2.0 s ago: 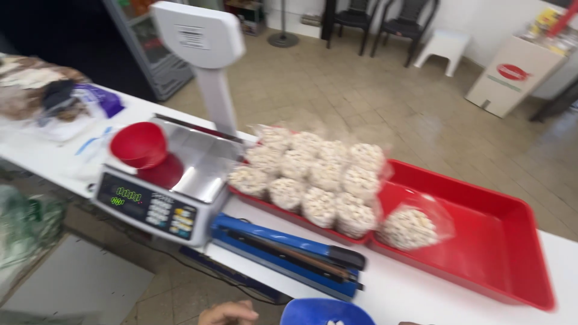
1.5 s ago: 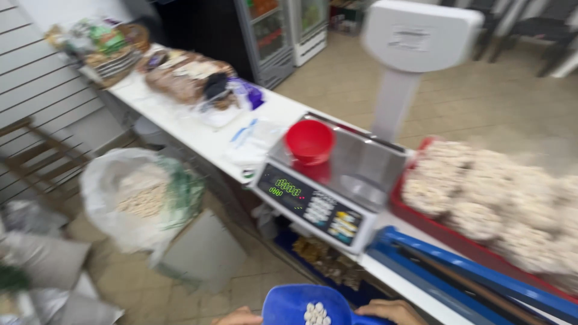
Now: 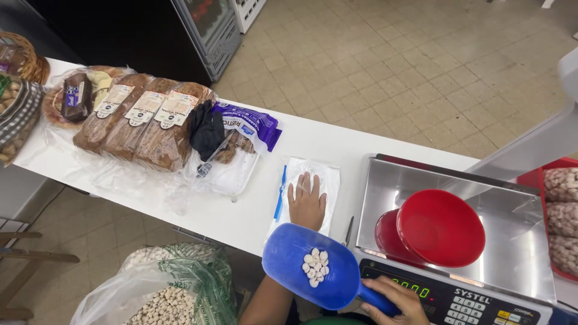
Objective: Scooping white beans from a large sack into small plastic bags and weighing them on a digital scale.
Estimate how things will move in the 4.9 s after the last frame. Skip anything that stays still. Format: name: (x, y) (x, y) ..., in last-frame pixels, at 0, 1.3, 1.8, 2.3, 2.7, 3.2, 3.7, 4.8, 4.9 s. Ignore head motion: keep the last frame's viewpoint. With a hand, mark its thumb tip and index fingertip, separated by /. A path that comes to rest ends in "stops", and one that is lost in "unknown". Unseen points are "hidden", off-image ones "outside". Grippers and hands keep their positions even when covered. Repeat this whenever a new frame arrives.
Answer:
blue plastic scoop: (316, 268) (297, 240) (247, 218) stops
small clear plastic bag: (312, 194) (189, 204) (205, 296) (214, 290) (226, 290) outside outside outside outside
left hand: (324, 193)/(317, 176) (157, 209)/(156, 214) (192, 312)/(195, 309) (166, 293)/(173, 289) (171, 293)/(179, 305) (249, 323)/(244, 323) outside outside outside
right hand: (362, 307)/(362, 281) (333, 290)/(334, 268) (273, 248)/(278, 227) (257, 306)/(257, 308) (284, 277)/(285, 298) (260, 322)/(245, 310) outside outside outside

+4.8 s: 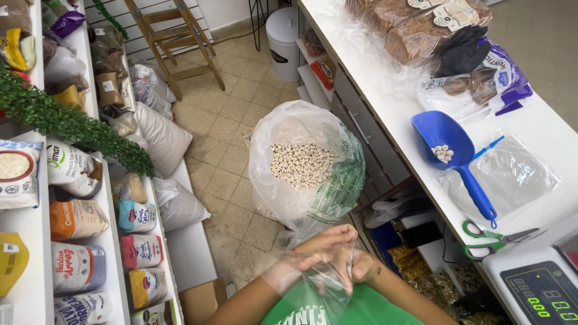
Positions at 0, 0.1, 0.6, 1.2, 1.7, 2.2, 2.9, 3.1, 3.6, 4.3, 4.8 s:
blue plastic scoop: (444, 144) (444, 144) (444, 144) (373, 163) (328, 178) (315, 174) (298, 169) (302, 171) (337, 191) (342, 199) (327, 186)
small clear plastic bag: (321, 271) (326, 273) (292, 215) (267, 177) (279, 176) (267, 174) (255, 188) (265, 195) (291, 190) (299, 191) (299, 193)
left hand: (355, 236)/(354, 240) (350, 232)/(344, 235) (306, 190)/(307, 187) (255, 135)/(255, 131) (279, 125)/(275, 121) (263, 134)/(262, 137) (236, 188)/(245, 166) (237, 207)/(249, 189) (275, 183)/(285, 181) (287, 179)/(294, 178) (300, 186)/(301, 186)
right hand: (353, 275)/(327, 280) (353, 273)/(318, 268) (412, 180)/(431, 168) (381, 204)/(386, 198) (337, 194)/(339, 191) (316, 176)/(319, 174) (308, 187)/(313, 175) (316, 200)/(320, 187) (357, 228)/(361, 212) (369, 236)/(370, 217) (352, 207)/(350, 196)

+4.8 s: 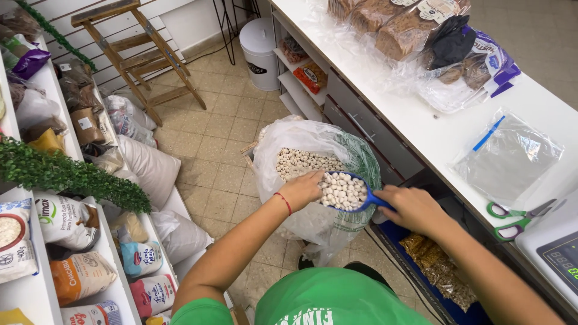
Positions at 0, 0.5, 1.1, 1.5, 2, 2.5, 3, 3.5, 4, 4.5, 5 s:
blue plastic scoop: (346, 191) (340, 173) (340, 190) (322, 168) (301, 164) (299, 166) (348, 174) (364, 165) (372, 165) (370, 169) (368, 171)
small clear plastic bag: (318, 203) (318, 193) (302, 168) (314, 190) (313, 201) (307, 198) (302, 178) (307, 182) (306, 182) (305, 187) (299, 181)
left hand: (318, 196)/(319, 196) (318, 187)/(320, 188) (302, 166)/(302, 168) (314, 212)/(316, 215) (305, 219)/(305, 221) (299, 215)/(301, 216) (291, 188)/(289, 192) (299, 181)/(297, 186) (301, 167)/(302, 170) (298, 169)/(296, 171) (296, 167)/(293, 172)
right hand: (381, 209)/(375, 198) (364, 167)/(365, 170) (364, 199)/(370, 205) (339, 174)/(337, 175) (312, 176)/(315, 173) (310, 183)/(313, 174) (380, 206)/(378, 190) (416, 192)/(404, 172) (420, 200)/(411, 179) (413, 204)/(407, 184) (409, 208)/(405, 190)

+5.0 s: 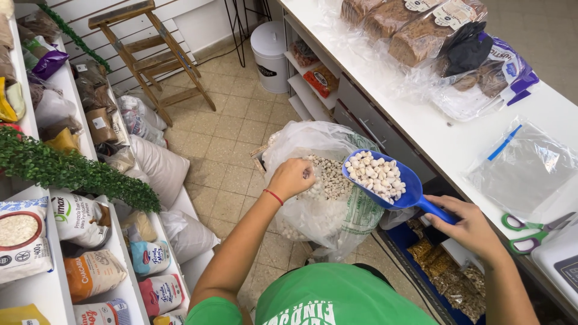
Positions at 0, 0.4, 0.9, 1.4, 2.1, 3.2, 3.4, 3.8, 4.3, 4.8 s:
blue plastic scoop: (384, 181) (386, 185) (391, 190) (395, 194) (402, 190) (412, 187) (403, 192) (384, 194) (386, 187) (412, 185)
small clear plastic bag: (312, 188) (313, 181) (320, 186) (324, 202) (333, 209) (336, 194) (335, 198) (335, 201) (337, 197) (342, 176)
left hand: (310, 174)/(307, 179) (316, 160)/(305, 162) (325, 171)/(320, 171) (337, 189)/(328, 188) (340, 202)/(335, 202) (345, 189)/(337, 194) (338, 196)/(328, 197) (339, 200)/(339, 200) (338, 199)/(334, 198) (344, 173)/(342, 177)
right hand: (427, 219)/(422, 200) (427, 225)/(423, 206) (434, 230)/(427, 211) (439, 235)/(432, 213) (453, 231)/(444, 206) (470, 229)/(459, 202) (461, 226)/(448, 203) (441, 211)/(426, 195) (436, 197)/(426, 180) (465, 223)/(454, 200)

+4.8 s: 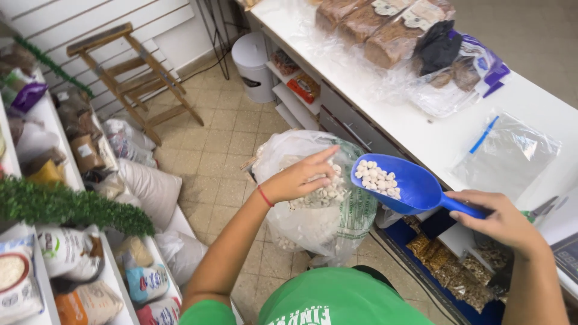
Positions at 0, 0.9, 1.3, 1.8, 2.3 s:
blue plastic scoop: (399, 185) (574, 280) outside outside outside
small clear plastic bag: (329, 185) outside outside outside outside
left hand: (330, 181)/(328, 185) outside outside outside outside
right hand: (454, 219)/(442, 196) outside outside outside outside

